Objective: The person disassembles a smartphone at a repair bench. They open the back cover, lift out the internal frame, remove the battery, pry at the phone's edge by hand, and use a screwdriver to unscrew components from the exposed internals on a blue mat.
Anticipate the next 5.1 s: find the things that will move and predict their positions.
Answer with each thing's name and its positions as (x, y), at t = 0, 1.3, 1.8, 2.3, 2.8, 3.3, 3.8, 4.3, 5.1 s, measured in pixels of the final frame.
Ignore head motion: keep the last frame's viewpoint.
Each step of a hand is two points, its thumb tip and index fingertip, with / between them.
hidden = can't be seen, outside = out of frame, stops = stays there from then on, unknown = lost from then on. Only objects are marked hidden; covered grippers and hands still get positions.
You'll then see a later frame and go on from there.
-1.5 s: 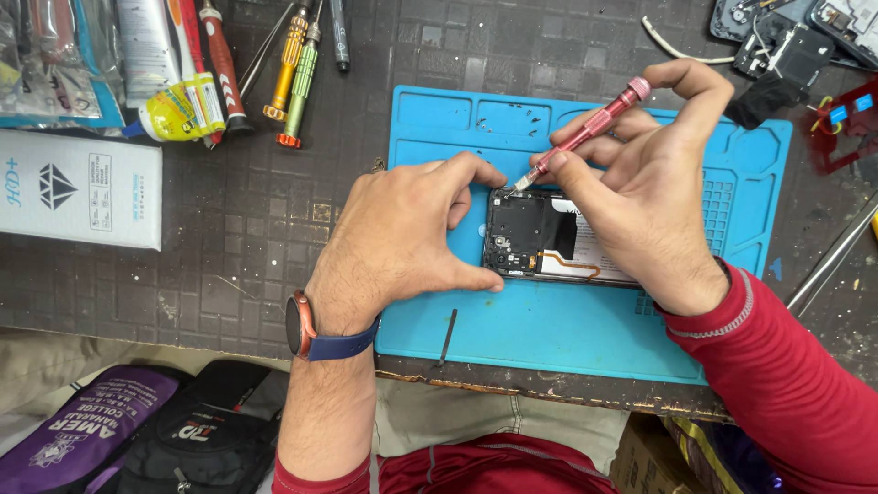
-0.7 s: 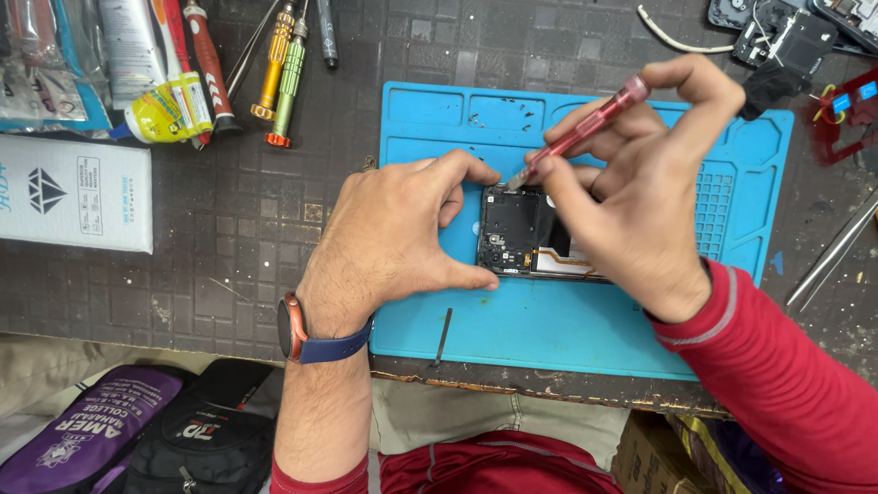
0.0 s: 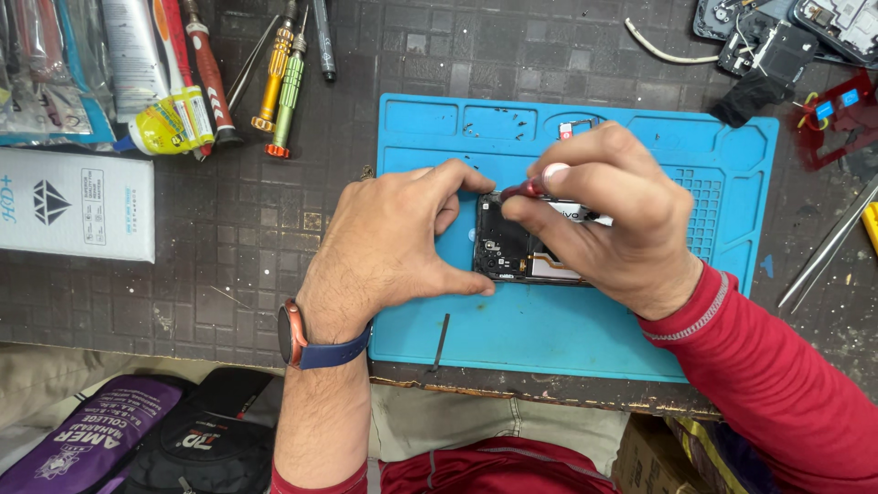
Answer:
pink-red metal precision screwdriver: (530, 188) (511, 201) (525, 196) (542, 118) (527, 115) (619, 230) (608, 228) (611, 255) (567, 291)
right hand: (507, 203)/(549, 169) (499, 221)/(523, 192) (500, 211)/(540, 179) (521, 141)/(593, 87) (509, 136)/(576, 88) (591, 249)/(656, 174) (587, 248)/(641, 185) (574, 271)/(645, 227) (548, 312)/(590, 283)

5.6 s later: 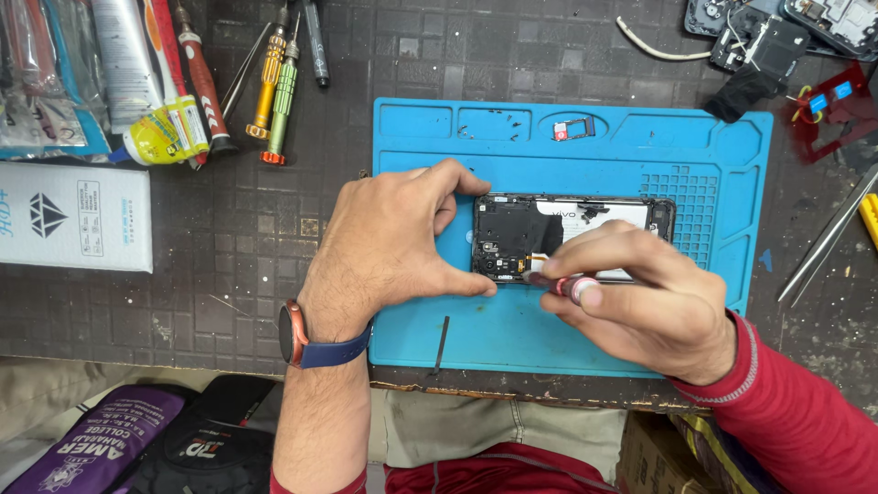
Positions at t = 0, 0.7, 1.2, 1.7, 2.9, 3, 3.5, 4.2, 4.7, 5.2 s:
pink-red metal precision screwdriver: (558, 285) (557, 288) (556, 286) (556, 295) (586, 172) (590, 195) (542, 211) (547, 212) (546, 214) (532, 256)
left hand: (486, 293)/(471, 196) (486, 292)/(472, 195) (486, 293)/(471, 195) (485, 293)/(470, 196) (483, 290)/(454, 220) (483, 291)/(454, 220) (482, 294)/(455, 222) (483, 292)/(454, 222) (483, 295)/(453, 223) (480, 292)/(460, 211)
right hand: (546, 307)/(580, 282) (535, 301)/(574, 285) (538, 310)/(575, 286) (539, 311)/(577, 298) (551, 184)/(641, 128) (558, 209)/(638, 131) (527, 232)/(564, 155) (528, 233)/(565, 159) (528, 236)/(565, 163) (511, 273)/(533, 221)

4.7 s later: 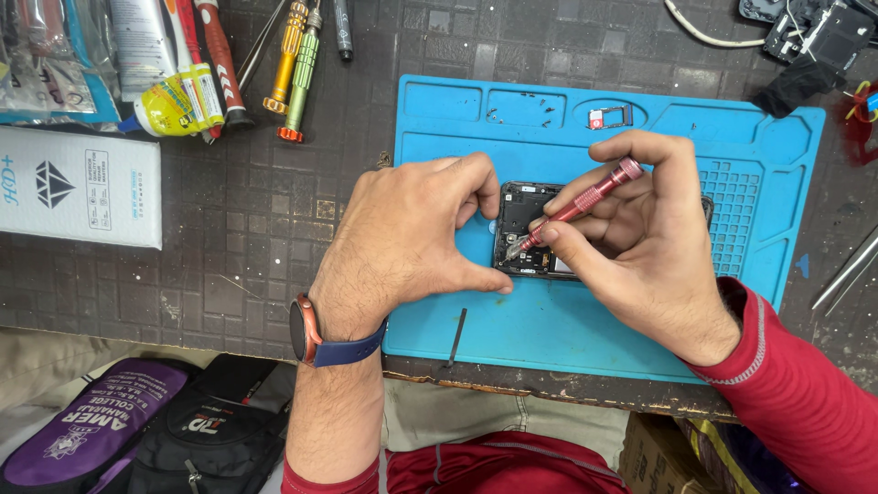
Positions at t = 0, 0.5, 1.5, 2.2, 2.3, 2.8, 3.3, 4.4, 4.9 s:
pink-red metal precision screwdriver: (575, 207) (560, 251) (528, 283) (522, 271) (521, 273) (523, 272) (520, 284) (577, 50) (631, 54)
left hand: (502, 288)/(476, 212) (500, 285)/(484, 200) (498, 283)/(498, 180) (497, 282)/(499, 179) (497, 282)/(498, 179) (499, 283)/(497, 181) (500, 280)/(497, 183) (503, 287)/(496, 178) (532, 269)/(496, 158)
right hand: (554, 230)/(600, 154) (534, 268)/(567, 215) (518, 294)/(547, 280) (509, 294)/(536, 270) (514, 295)/(539, 268) (512, 291)/(535, 267) (508, 297)/(520, 276) (562, 65)/(643, 24) (599, 90)/(709, 18)

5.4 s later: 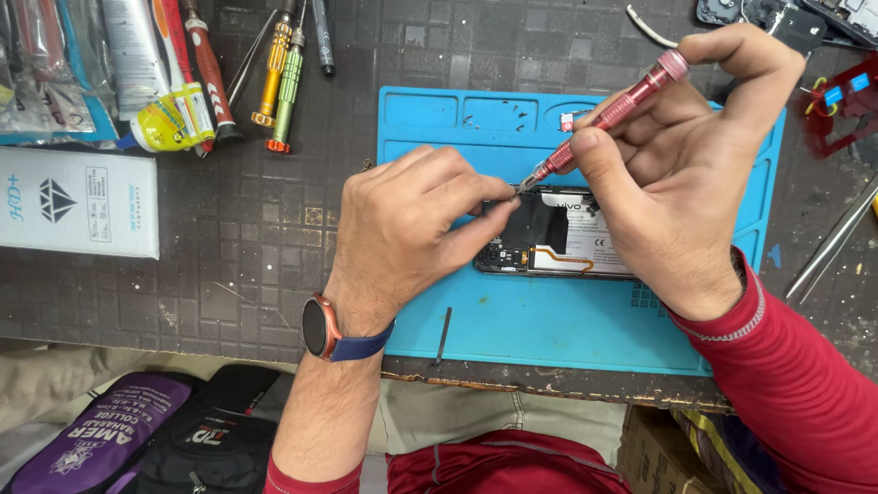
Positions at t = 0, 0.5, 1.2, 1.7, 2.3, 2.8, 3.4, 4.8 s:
pink-red metal precision screwdriver: (604, 121) (608, 124) (601, 138) (561, 143) (553, 153) stops
left hand: (509, 204)/(499, 194) (510, 199)/(495, 193) (504, 201)/(492, 195) (482, 274)/(479, 180) (475, 284)/(485, 178) stops
right hand: (592, 137)/(691, 75) (594, 142)/(703, 85) (576, 147)/(686, 100) (552, 141)/(625, 83) (544, 152)/(610, 87) (549, 152)/(615, 88) (548, 155)/(620, 94) (546, 156)/(619, 99)

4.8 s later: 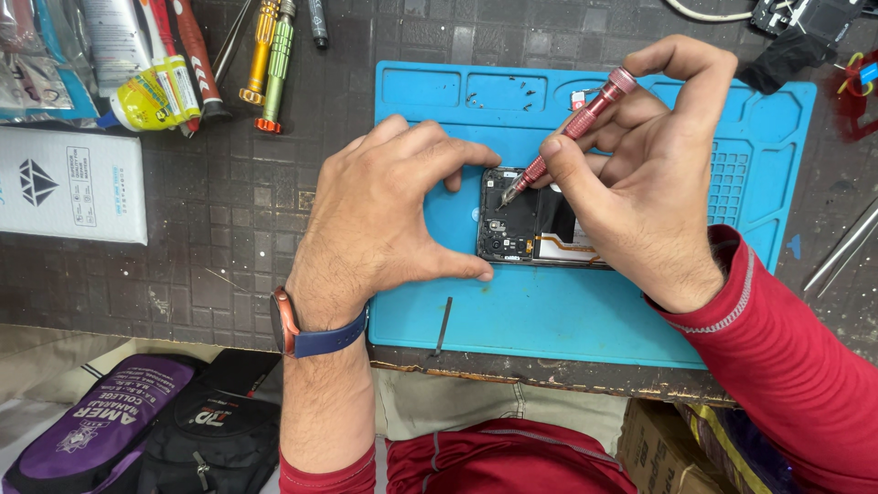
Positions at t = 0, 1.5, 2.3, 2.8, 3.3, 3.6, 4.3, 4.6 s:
pink-red metal precision screwdriver: (567, 136) (524, 202) (520, 209) (521, 200) (506, 217) (510, 215) (594, 41) (592, 43)
right hand: (554, 137)/(636, 75) (505, 222)/(543, 205) (505, 223)/(548, 204) (504, 221)/(542, 196) (503, 235)/(520, 209) (503, 228)/(524, 210) (582, 58)/(673, 24) (577, 57)/(670, 25)

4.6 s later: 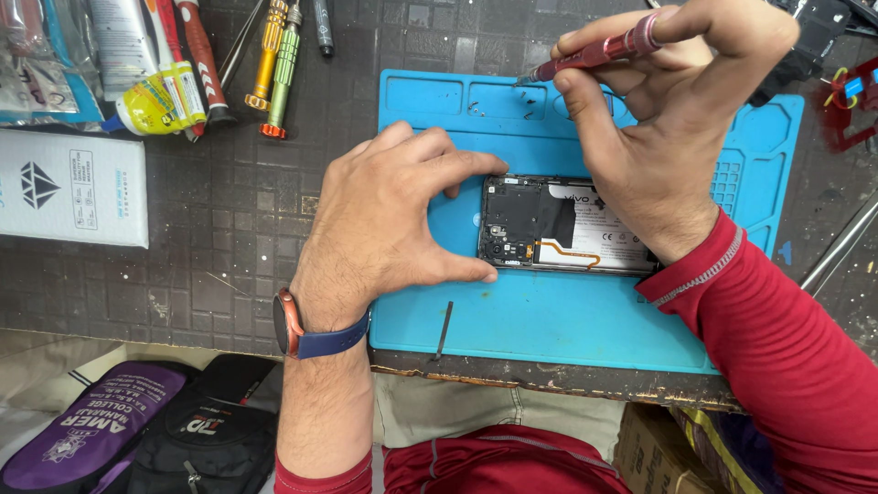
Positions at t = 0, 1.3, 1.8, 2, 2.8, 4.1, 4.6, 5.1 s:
pink-red metal precision screwdriver: (591, 55) (631, 136) (632, 136) (633, 137) (635, 140) (572, 168) (565, 170) (572, 177)
left hand: (483, 276)/(498, 169) (482, 278)/(498, 169) (486, 281)/(509, 164) (503, 284)/(534, 184) (495, 282)/(534, 182) (500, 284)/(507, 167) stops
right hand: (576, 68)/(666, 38) (619, 140)/(688, 92) (616, 149)/(681, 99) (613, 148)/(682, 99) (616, 149)/(685, 109) (543, 179)/(604, 152) (551, 188)/(601, 153) (544, 198)/(602, 166)

